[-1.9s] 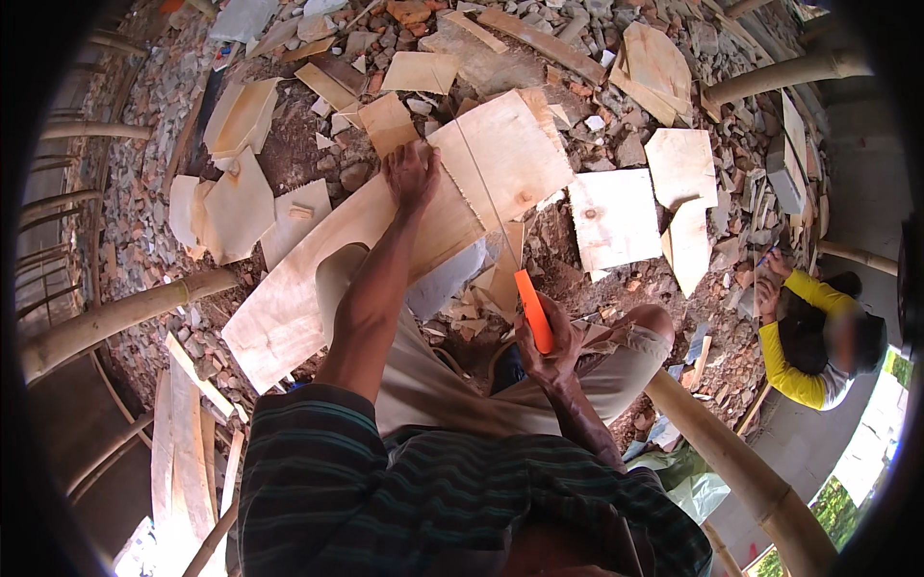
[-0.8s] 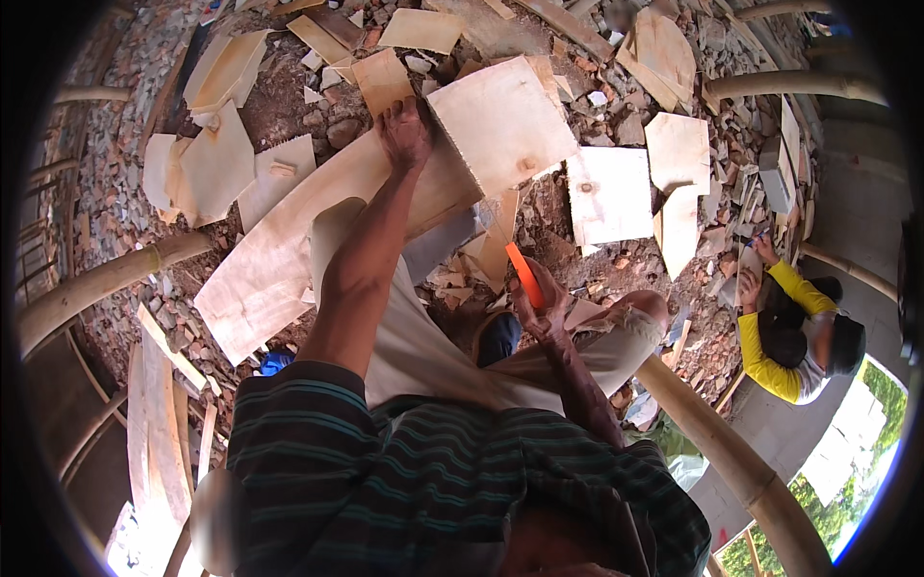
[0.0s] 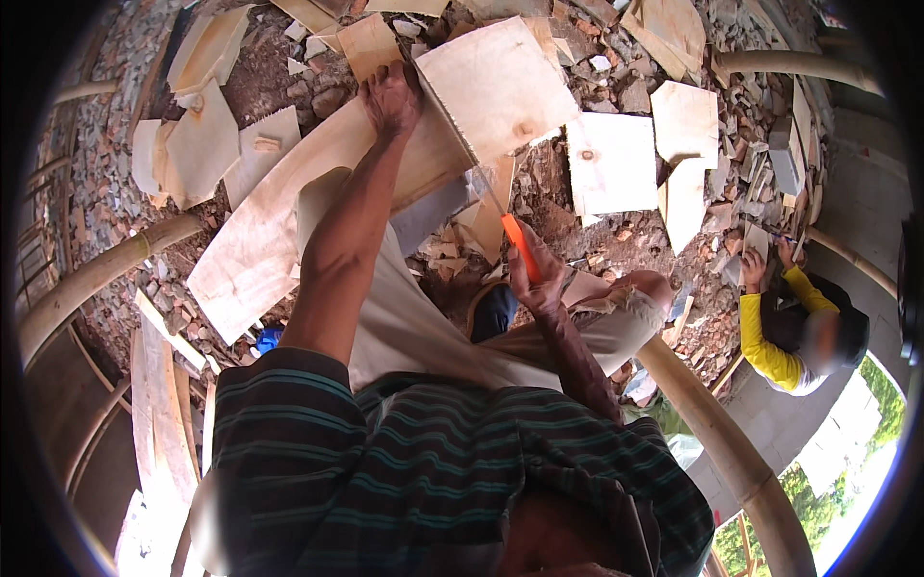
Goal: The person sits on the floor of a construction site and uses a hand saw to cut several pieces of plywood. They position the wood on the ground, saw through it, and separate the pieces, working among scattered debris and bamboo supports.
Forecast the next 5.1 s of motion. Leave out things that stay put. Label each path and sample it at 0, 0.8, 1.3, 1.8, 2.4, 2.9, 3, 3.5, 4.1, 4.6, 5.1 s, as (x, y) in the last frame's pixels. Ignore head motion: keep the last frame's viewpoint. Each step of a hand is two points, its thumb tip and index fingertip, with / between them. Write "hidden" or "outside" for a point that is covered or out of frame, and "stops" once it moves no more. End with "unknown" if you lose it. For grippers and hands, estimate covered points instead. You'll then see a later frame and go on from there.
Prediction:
hand saw with orange handle: (500, 208) (505, 219) (505, 215) (511, 212) (481, 159) (476, 151) (501, 197) (512, 215) (478, 129) (472, 134) (477, 153)
right hand: (515, 249)/(524, 223) (523, 275)/(531, 247) (528, 268)/(538, 239) (531, 255)/(539, 226) (508, 214)/(513, 186) (504, 204)/(509, 181) (527, 248)/(533, 218) (530, 253)/(538, 212) (515, 176)/(514, 155) (501, 198)/(504, 175) (502, 191)/(504, 164)

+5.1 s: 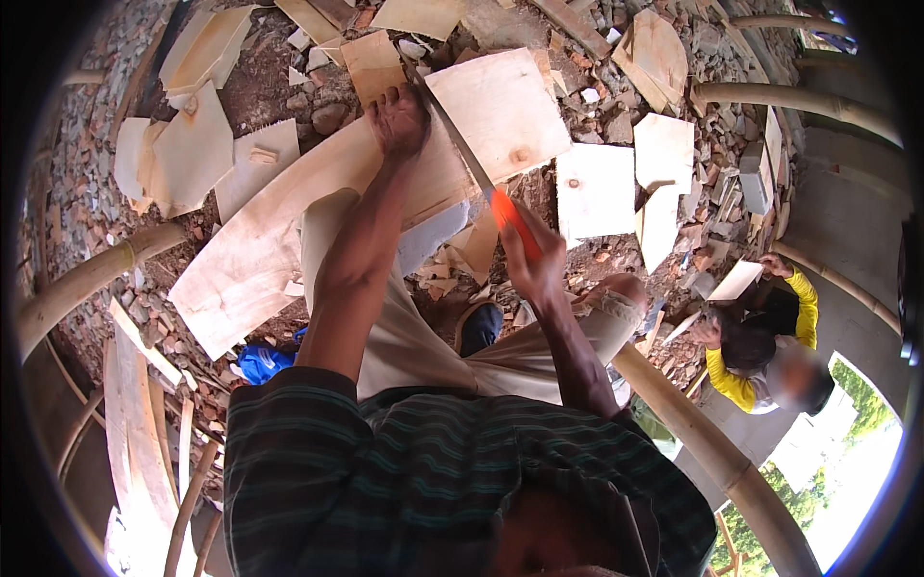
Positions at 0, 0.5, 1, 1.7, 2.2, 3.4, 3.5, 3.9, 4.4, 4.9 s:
hand saw with orange handle: (485, 183) (514, 244) (518, 248) (480, 178) (505, 230) (488, 185) (512, 244) (503, 228) (516, 266) (510, 246)
right hand: (509, 221)/(509, 195) (539, 290)/(546, 256) (540, 284)/(543, 253) (502, 233)/(499, 210) (531, 277)/(537, 246) (510, 233)/(516, 208) (539, 292)/(545, 262) (529, 272)/(534, 239) (532, 299)/(536, 269) (533, 291)/(538, 260)

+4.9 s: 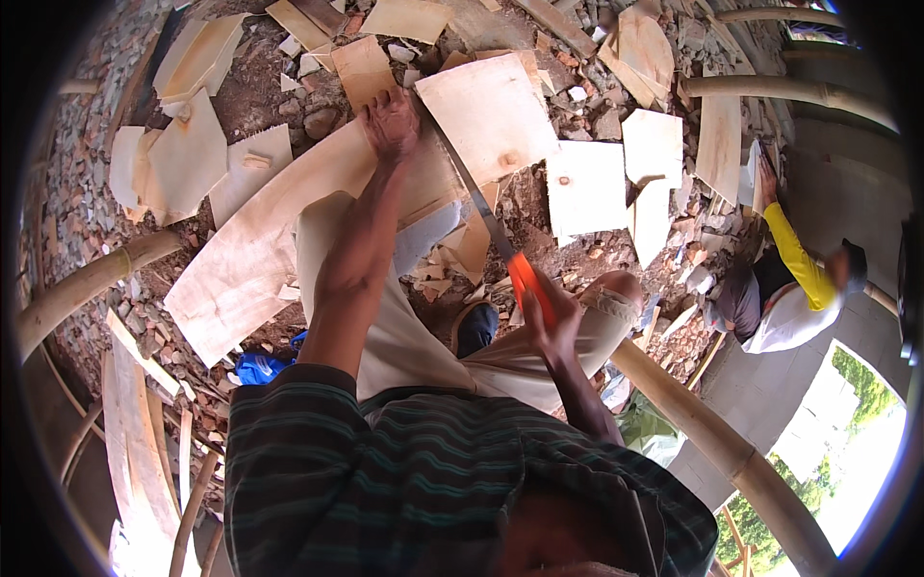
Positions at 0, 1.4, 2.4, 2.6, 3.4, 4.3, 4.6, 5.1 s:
hand saw with orange handle: (502, 242) (476, 203) (489, 227) (508, 262) (517, 288) (496, 245) (502, 266) (518, 293)
right hand: (527, 286)/(531, 255) (500, 257)/(498, 230) (512, 278)/(514, 249) (530, 312)/(535, 282) (533, 318)/(534, 286) (525, 306)/(529, 272) (522, 309)/(523, 279) (535, 327)/(539, 297)

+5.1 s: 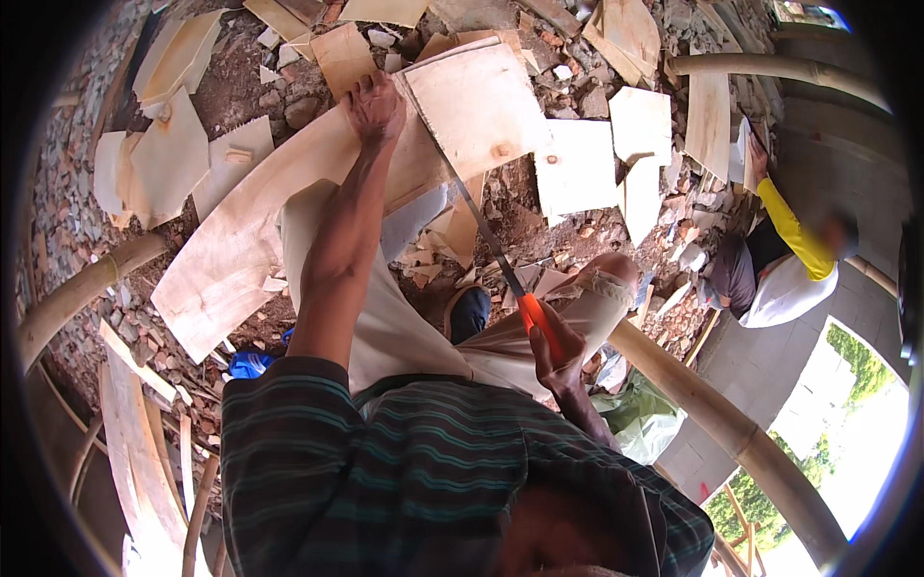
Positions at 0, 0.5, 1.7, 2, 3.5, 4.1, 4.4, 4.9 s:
hand saw with orange handle: (510, 274) (495, 248) (484, 228) (485, 190) (554, 182) stops
square plywood piece with a knot: (478, 108) (478, 108) (478, 108) (478, 108) (461, 103) (460, 98) (480, 98) (603, 111)
long plywood board: (267, 216) (268, 214) (266, 214) (267, 212) (324, 161) (320, 160) (296, 174) (283, 183)
right hand: (529, 308)/(531, 277) (514, 283)/(517, 255) (498, 258)/(501, 233) (501, 243)/(508, 217) (455, 157)/(450, 163) (448, 152)/(446, 154) (480, 145)/(483, 140) (599, 161)/(596, 158)

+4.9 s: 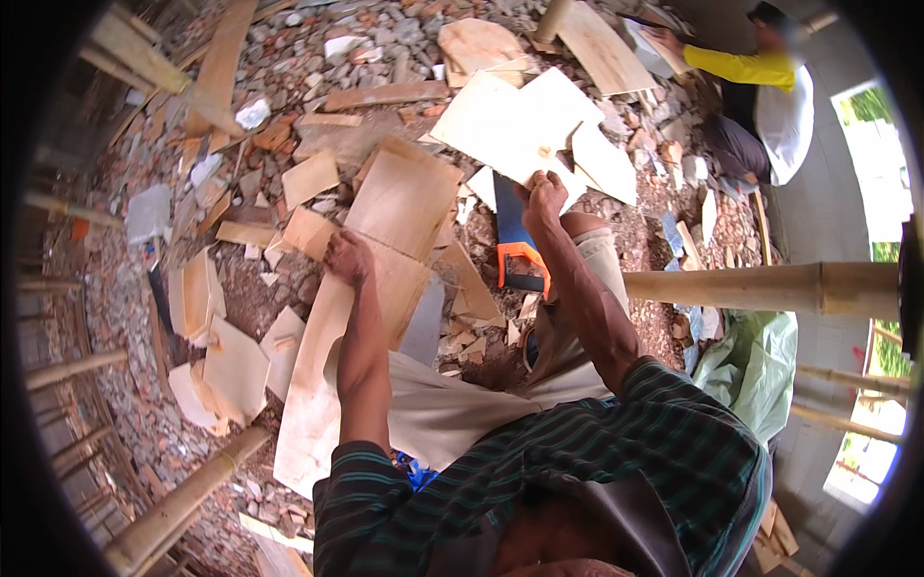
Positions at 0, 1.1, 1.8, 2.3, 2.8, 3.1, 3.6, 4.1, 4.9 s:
square plywood piece with a knot: (502, 133) (532, 192) stops
small plywood piece with clipped corners: (605, 162) (602, 161) (607, 167) (568, 180) (542, 180) stops
long plywood board: (329, 346) (337, 326) (335, 332) (333, 326) stops
right hand: (535, 170)/(532, 169) (590, 180)/(607, 175) (619, 163)/(629, 162) (554, 185)/(554, 187) (520, 185)/(513, 187) (522, 184)/(516, 185) (523, 186)/(516, 186) (523, 187)/(516, 188) (563, 210)/(581, 216)

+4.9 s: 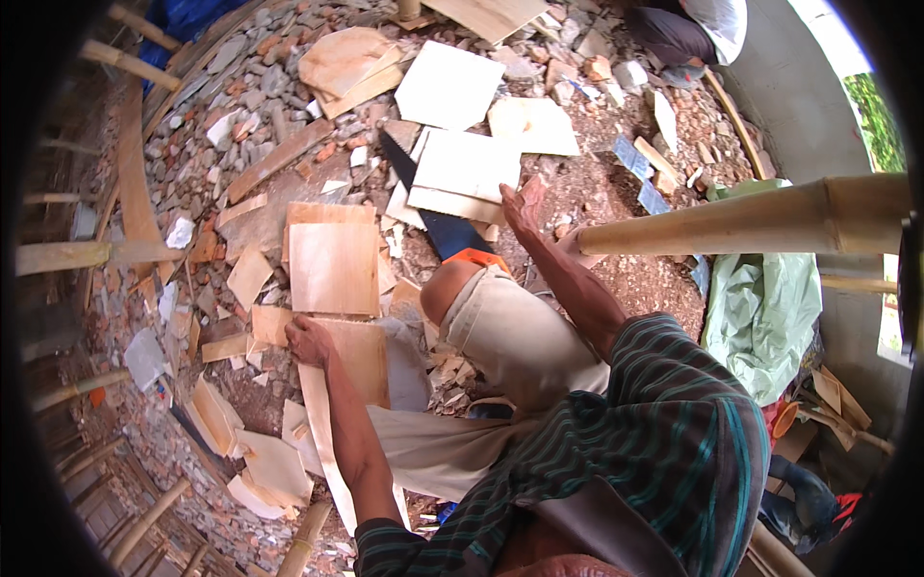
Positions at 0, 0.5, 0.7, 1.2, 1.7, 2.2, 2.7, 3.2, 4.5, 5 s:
small plywood piece with clipped corners: (468, 164) (477, 162) (509, 169) (708, 292) (679, 197) (671, 203) (669, 205) (670, 203) (600, 308) (482, 167)
long plywood board: (329, 397) (333, 392) (333, 386) (342, 383) (333, 392) (329, 393) (328, 394) (324, 398) (340, 389) (338, 387)
left hand: (296, 317)/(294, 326) (293, 315)/(292, 325) (292, 314)/(291, 323) (287, 318)/(282, 329) (282, 330)/(273, 334) (277, 330)/(270, 339) (277, 334)/(270, 339) (275, 344)/(268, 343) (300, 320)/(298, 326) (298, 311)/(298, 321)
right hand: (501, 187)/(525, 183) (515, 190)/(519, 197) (551, 201)/(553, 195) (715, 260)/(706, 252) (681, 175)/(668, 168) (667, 173)/(662, 170) (667, 177)/(664, 174) (668, 180)/(664, 176) (616, 293)/(618, 284) (518, 195)/(519, 193)

